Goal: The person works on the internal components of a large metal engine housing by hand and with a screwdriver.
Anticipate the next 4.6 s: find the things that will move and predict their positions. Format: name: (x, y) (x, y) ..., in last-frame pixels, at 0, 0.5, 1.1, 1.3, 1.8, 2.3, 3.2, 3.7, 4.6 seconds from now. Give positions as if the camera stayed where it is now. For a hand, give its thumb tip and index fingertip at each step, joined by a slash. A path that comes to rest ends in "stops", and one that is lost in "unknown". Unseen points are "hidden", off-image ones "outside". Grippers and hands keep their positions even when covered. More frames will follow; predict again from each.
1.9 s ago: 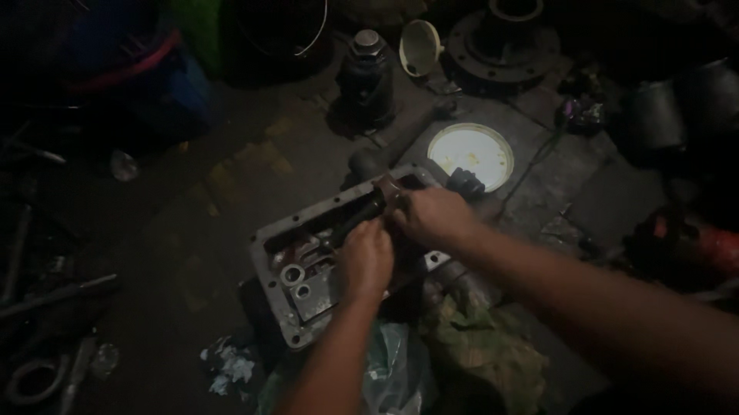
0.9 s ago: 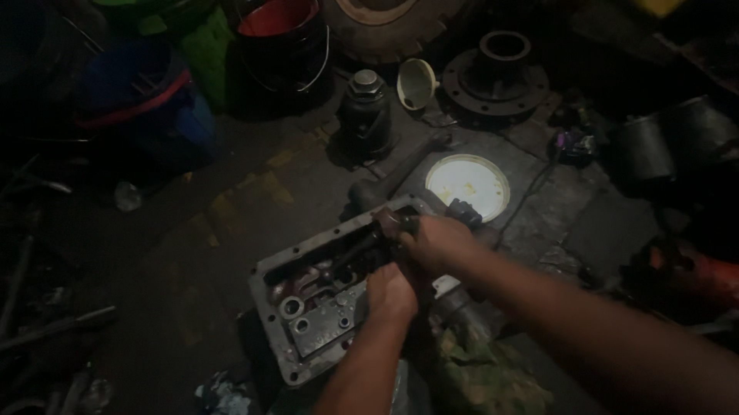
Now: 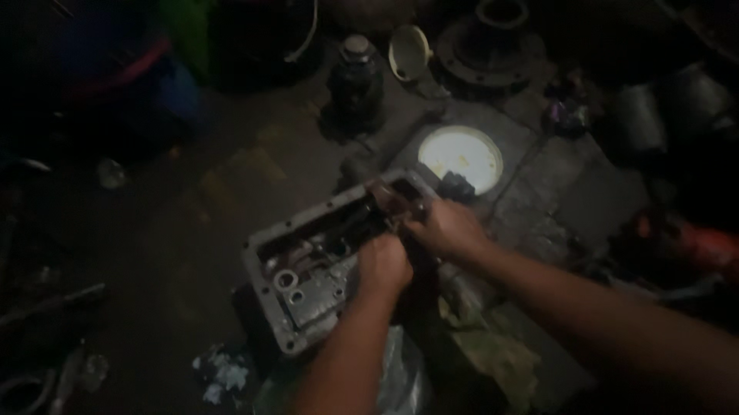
screwdriver with dark green handle: (413, 218) (409, 220) (410, 210) (413, 217) (421, 216) (423, 179) (398, 224) (391, 229) (390, 233)
left hand: (403, 261)/(397, 244) (400, 266)/(393, 255) (400, 267)/(396, 260) (398, 262)/(395, 254) (389, 259)/(387, 247) (392, 271)/(384, 252) (380, 281)/(376, 262) (381, 287)/(376, 273) (379, 285)/(376, 271)
right hand: (409, 226)/(422, 223) (406, 229)/(415, 227) (403, 219)/(422, 221) (410, 227)/(421, 229) (418, 227)/(431, 233) (415, 164)/(423, 183) (404, 237)/(404, 227) (401, 257)/(396, 227) (402, 251)/(405, 240)

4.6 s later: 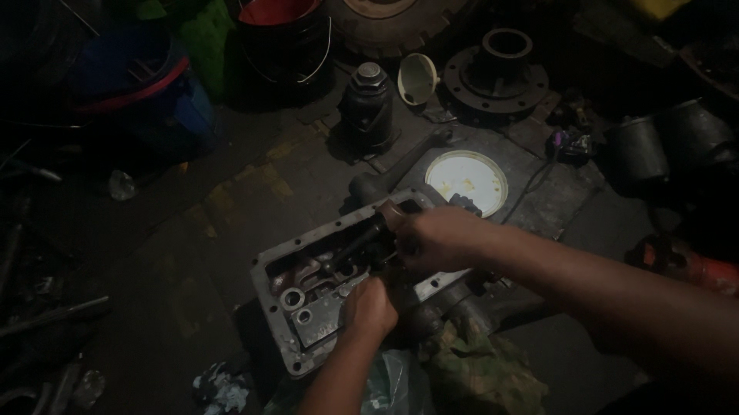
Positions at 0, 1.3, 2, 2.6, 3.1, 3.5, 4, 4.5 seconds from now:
screwdriver with dark green handle: (398, 250) (361, 245) (362, 236) (325, 267) (389, 208) (442, 213) (329, 252) (346, 225)
left hand: (384, 301)/(380, 287) (407, 274)/(396, 272) (410, 282)/(398, 267) (402, 291)/(388, 270) (391, 298)/(385, 279) (398, 289)/(392, 272) (396, 293)/(384, 276) (396, 291)/(379, 276)
right hand: (411, 268)/(413, 257) (342, 250)/(382, 242) (354, 246)/(381, 238) (315, 285)/(333, 285) (371, 212)/(386, 217) (439, 198)/(450, 207) (312, 262)/(330, 258) (323, 234)/(336, 228)

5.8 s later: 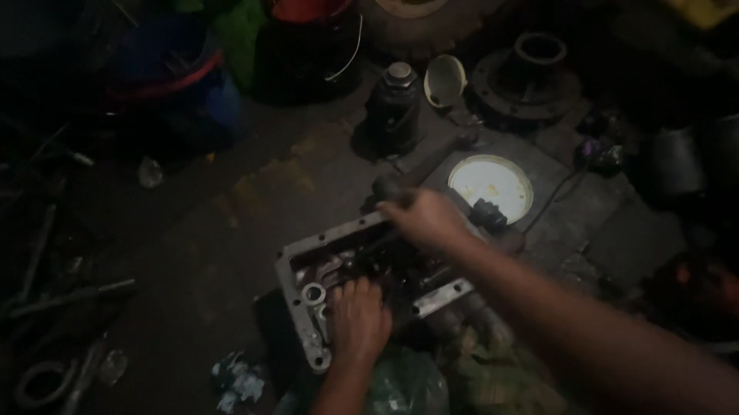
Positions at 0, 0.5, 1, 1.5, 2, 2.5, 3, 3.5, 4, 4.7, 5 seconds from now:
screwdriver with dark green handle: (398, 205) (433, 209) (455, 257) (450, 259) (444, 262) (445, 256) (446, 259) (433, 249) (419, 249) (412, 252) (411, 250)
left hand: (380, 304)/(371, 292) (419, 292)/(414, 288) (429, 278)/(422, 271) (416, 288)/(412, 269) (416, 288)/(405, 266) (408, 284)/(403, 267) (419, 293)/(405, 265) (417, 303)/(401, 254) (388, 268)/(392, 260) stops
right hand: (383, 206)/(401, 217) (425, 205)/(434, 213) (450, 271)/(467, 263) (456, 276)/(468, 272) (460, 278)/(464, 276) (459, 272)/(472, 268) (458, 270)/(468, 270) (441, 263)/(438, 254) (432, 257)/(433, 255) (432, 259)/(439, 255) (424, 263)/(420, 253)

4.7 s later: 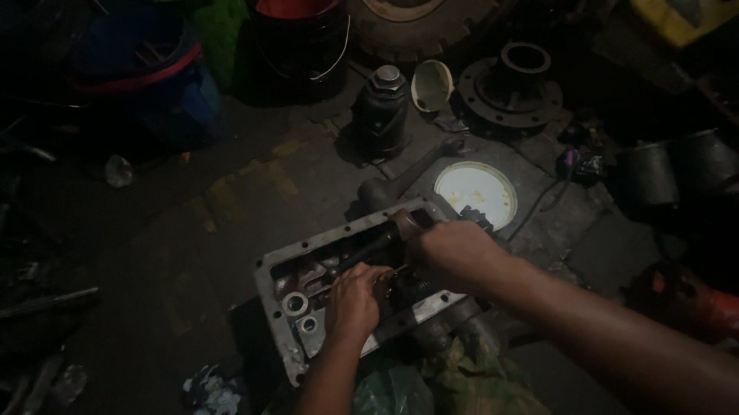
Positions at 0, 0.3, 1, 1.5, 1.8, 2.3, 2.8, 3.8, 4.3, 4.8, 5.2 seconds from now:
screwdriver with dark green handle: (408, 261) (406, 259) (391, 265) (391, 237) (382, 231) (389, 256) (390, 238) (384, 222) (379, 243) (382, 252) (393, 248)
left hand: (379, 276)/(388, 271) (382, 278)/(386, 265) (380, 272)/(384, 264) (384, 263)/(377, 263) (385, 260)/(379, 264) (384, 281)/(378, 261) (384, 272)/(376, 266) (385, 265)/(377, 259) (384, 278)/(374, 276) (397, 285)/(378, 273) (384, 274)/(386, 260)
right hand: (428, 268)/(436, 264) (420, 272)/(416, 261) (418, 294)/(406, 276) (399, 250)/(405, 240) (389, 239)/(394, 231) (412, 285)/(409, 271) (401, 236)/(410, 234) (377, 215)/(397, 214) (375, 242)/(386, 233) (381, 269)/(391, 256) (386, 247)/(397, 245)

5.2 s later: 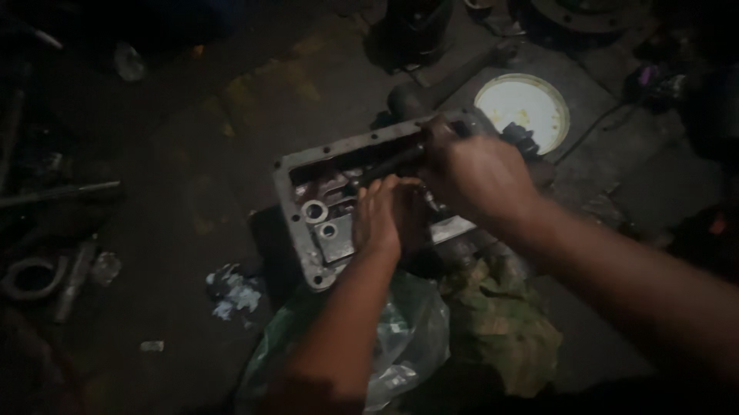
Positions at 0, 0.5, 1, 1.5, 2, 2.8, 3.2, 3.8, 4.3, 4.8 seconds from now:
screwdriver with dark green handle: (428, 167) (424, 155) (420, 166) (480, 126) (487, 152) (498, 147) (478, 168) (465, 171) (470, 160) (472, 161)
left hand: (414, 196)/(417, 183) (413, 196)/(411, 189) (417, 200)/(409, 204) (398, 200)/(400, 184) (425, 186)/(419, 175) (453, 196)/(427, 168) (458, 194)/(432, 166) (460, 193)/(432, 166) (461, 190)/(432, 165) (459, 185)/(431, 159)
right hand: (421, 165)/(433, 164) (419, 153)/(436, 151) (423, 175)/(433, 169) (470, 134)/(459, 129) (488, 162)/(489, 156) (497, 159)/(499, 155) (473, 171)/(486, 187) (454, 177)/(465, 185) (461, 161)/(478, 182) (454, 146)/(462, 160)

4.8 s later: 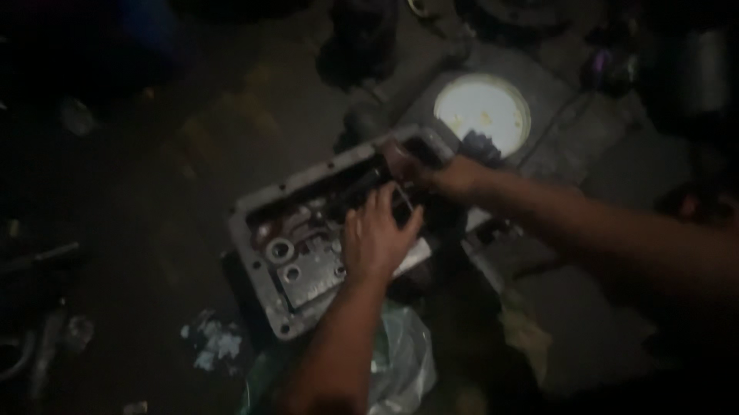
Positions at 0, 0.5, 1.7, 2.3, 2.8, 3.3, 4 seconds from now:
screwdriver with dark green handle: (433, 182) (433, 165) (428, 165) (437, 174) (429, 176) (429, 173) (423, 198)
right hand: (410, 170)/(424, 181) (426, 167)/(438, 179) (425, 177)/(429, 176) (428, 180)/(448, 184) (432, 188)/(435, 179) (432, 189)/(433, 175) (423, 206)/(441, 209)

